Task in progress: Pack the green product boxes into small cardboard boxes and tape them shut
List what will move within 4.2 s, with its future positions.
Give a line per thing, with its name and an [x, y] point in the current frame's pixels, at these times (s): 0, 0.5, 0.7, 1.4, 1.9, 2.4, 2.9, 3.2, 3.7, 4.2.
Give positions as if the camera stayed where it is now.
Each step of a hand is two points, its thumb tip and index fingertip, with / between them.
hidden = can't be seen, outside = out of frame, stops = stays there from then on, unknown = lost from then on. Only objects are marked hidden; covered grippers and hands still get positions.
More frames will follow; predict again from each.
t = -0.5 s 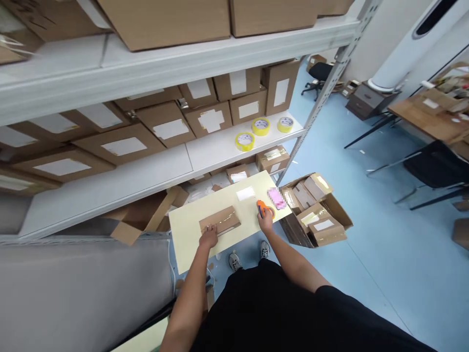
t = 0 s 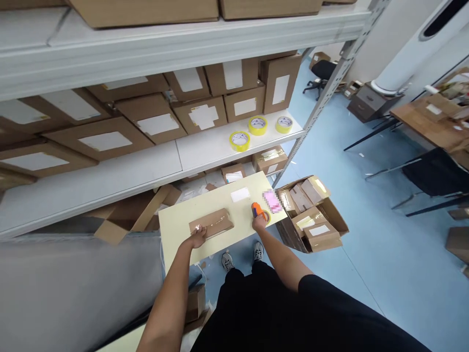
small cardboard box: [212, 224] [198, 236] [191, 244] [149, 285] [149, 285] [149, 285] [149, 285] [149, 285] [178, 264] [176, 266]
orange and blue tape dispenser: [259, 212] [212, 219] [217, 223] [220, 231] [205, 238] [200, 245] [208, 234] [204, 223] [201, 226] [208, 226]
left hand: [204, 241]/[205, 228] [210, 243]/[210, 229] [206, 232]/[206, 225] [206, 226]/[209, 226] [199, 243]/[201, 239] [188, 240]/[192, 242] [191, 228]/[193, 230] [193, 223]/[195, 224] [195, 227]/[198, 227] [198, 228]/[201, 227]
right hand: [252, 217]/[258, 211] [215, 228]/[215, 223] [218, 232]/[218, 227] [219, 245]/[220, 238] [209, 247]/[209, 242] [206, 249]/[206, 249] [209, 246]/[209, 235] [202, 231]/[211, 225] [199, 235]/[208, 227] [206, 233]/[214, 227]

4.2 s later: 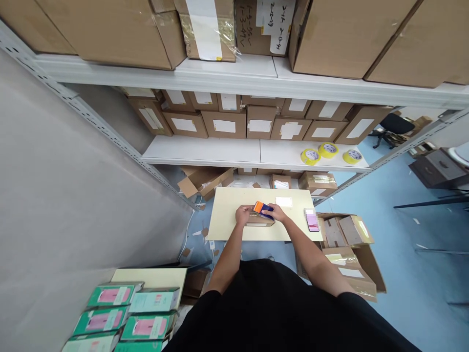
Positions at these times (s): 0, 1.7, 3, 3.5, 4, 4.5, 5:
small cardboard box: [258, 218] [254, 214] [235, 208] [265, 213] [262, 211] [249, 215] [268, 214]
orange and blue tape dispenser: [263, 209] [261, 212] [246, 208] [270, 214] [283, 218] [250, 214] [293, 223]
left hand: [251, 208]/[253, 208] [245, 210]/[245, 212] [230, 202]/[230, 204] [256, 208]/[256, 210] [248, 205]/[248, 208] [239, 209]/[238, 208] [255, 212]/[253, 209]
right hand: [262, 212]/[266, 212] [261, 212]/[263, 213] [244, 209]/[252, 209] [270, 211]/[277, 211] [281, 214]/[289, 219] [248, 211]/[255, 211] [290, 221]/[296, 222]

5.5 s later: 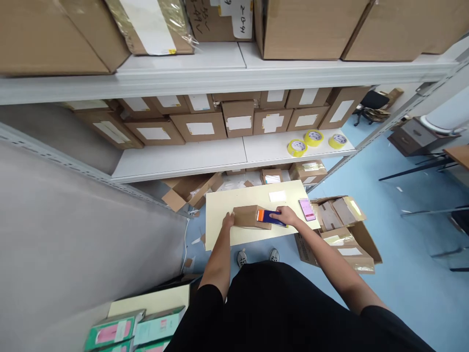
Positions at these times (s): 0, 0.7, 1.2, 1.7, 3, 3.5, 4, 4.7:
small cardboard box: [249, 217] [240, 222] [240, 217] [242, 216] [244, 213] [251, 204] [255, 201] [261, 199]
orange and blue tape dispenser: [270, 217] [239, 213] [269, 210] [275, 211] [290, 216] stops
left hand: [237, 209]/[232, 210] [228, 213]/[232, 213] [227, 214]/[231, 214] [229, 213]/[231, 213] [233, 212]/[231, 208] [252, 219]/[246, 209] [251, 218]/[247, 213] [248, 213]/[243, 208]
right hand: [271, 215]/[278, 218] [237, 212]/[243, 209] [265, 208]/[273, 206] [271, 209]/[278, 207] [252, 214]/[254, 207] [268, 216]/[272, 204] [284, 196]/[289, 194] [288, 192]/[288, 195]

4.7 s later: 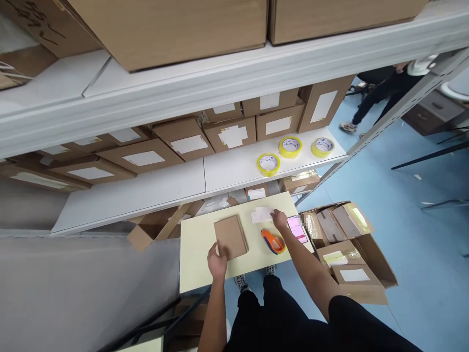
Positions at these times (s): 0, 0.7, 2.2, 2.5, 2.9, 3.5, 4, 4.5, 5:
strip of white labels: [262, 214] [276, 220] [272, 215] stops
white adhesive label: hidden hidden [219, 240] [230, 243] [238, 254] [239, 256] [240, 254] [219, 255] [165, 243]
label backing paper: hidden hidden hidden hidden hidden hidden hidden [228, 260] [199, 245]
left hand: [223, 249]/[218, 241] [264, 224]/[259, 224] [225, 249]/[225, 240] [228, 246]/[214, 233] [236, 254]/[241, 247] [236, 257]/[241, 249] [237, 253]/[242, 249] [213, 254]/[219, 248] [144, 250]/[157, 246]
right hand: [272, 214]/[272, 217] [294, 223]/[296, 228] [239, 255]/[241, 253] [238, 257]/[239, 257] [238, 255]/[237, 254] [237, 257]/[238, 255] [242, 257]/[243, 258] [226, 258]/[231, 257] [210, 248]/[218, 252]

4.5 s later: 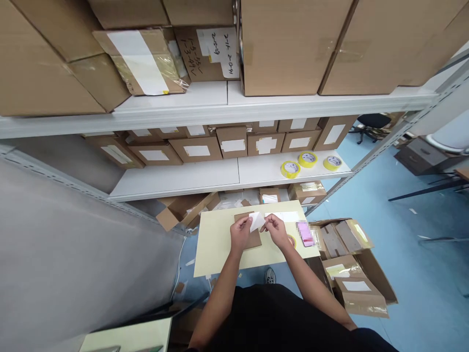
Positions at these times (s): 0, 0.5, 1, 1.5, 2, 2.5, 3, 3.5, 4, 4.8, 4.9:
small cardboard box: [249, 233] [249, 233] [249, 233] [249, 233] [249, 233] [249, 233] [248, 231] [239, 230] [237, 226] [326, 238] [332, 235]
white adhesive label: [256, 221] [209, 212] [139, 246] [181, 227] [236, 223] [247, 228] [247, 228] [234, 227] hidden hidden hidden
label backing paper: [263, 225] [236, 216] [181, 213] hidden hidden hidden hidden hidden hidden hidden hidden
left hand: [253, 218]/[254, 218] [194, 213]/[199, 214] [131, 248]/[141, 247] [186, 235]/[188, 236] [233, 231]/[227, 235] [244, 236]/[242, 237] [245, 235]/[242, 233] [240, 233]/[233, 227] unknown
right hand: [262, 223]/[265, 224] [246, 218]/[251, 223] [183, 209]/[189, 208] [194, 226]/[195, 231] [242, 231]/[244, 232] [255, 235]/[256, 231] [255, 236]/[260, 231] [248, 238]/[250, 233] [239, 241]/[240, 237] [344, 259]/[348, 253] [357, 257]/[360, 251]

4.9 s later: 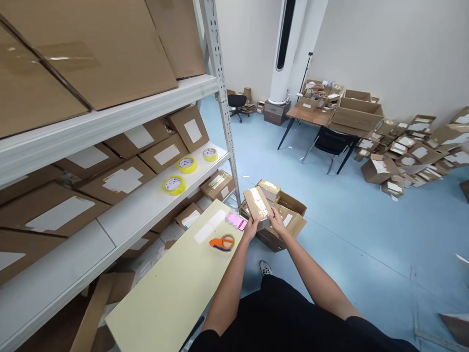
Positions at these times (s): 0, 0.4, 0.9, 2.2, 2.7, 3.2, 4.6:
orange and blue tape dispenser: [222, 242] [222, 242] [222, 242] [220, 239] [192, 272] [158, 298] [138, 216]
strip of white labels: [210, 226] [210, 226] [212, 230] [218, 221] stops
left hand: [257, 215]/[254, 211] [237, 209]/[234, 208] [195, 243]/[191, 238] [205, 290]/[203, 285] [164, 286]/[164, 275] [119, 307]/[130, 304] outside
right hand: [267, 213]/[269, 205] [260, 194]/[258, 189] [213, 225]/[206, 220] [222, 248]/[223, 240] [198, 279]/[198, 265] [172, 298]/[175, 284] [119, 278]/[106, 272]

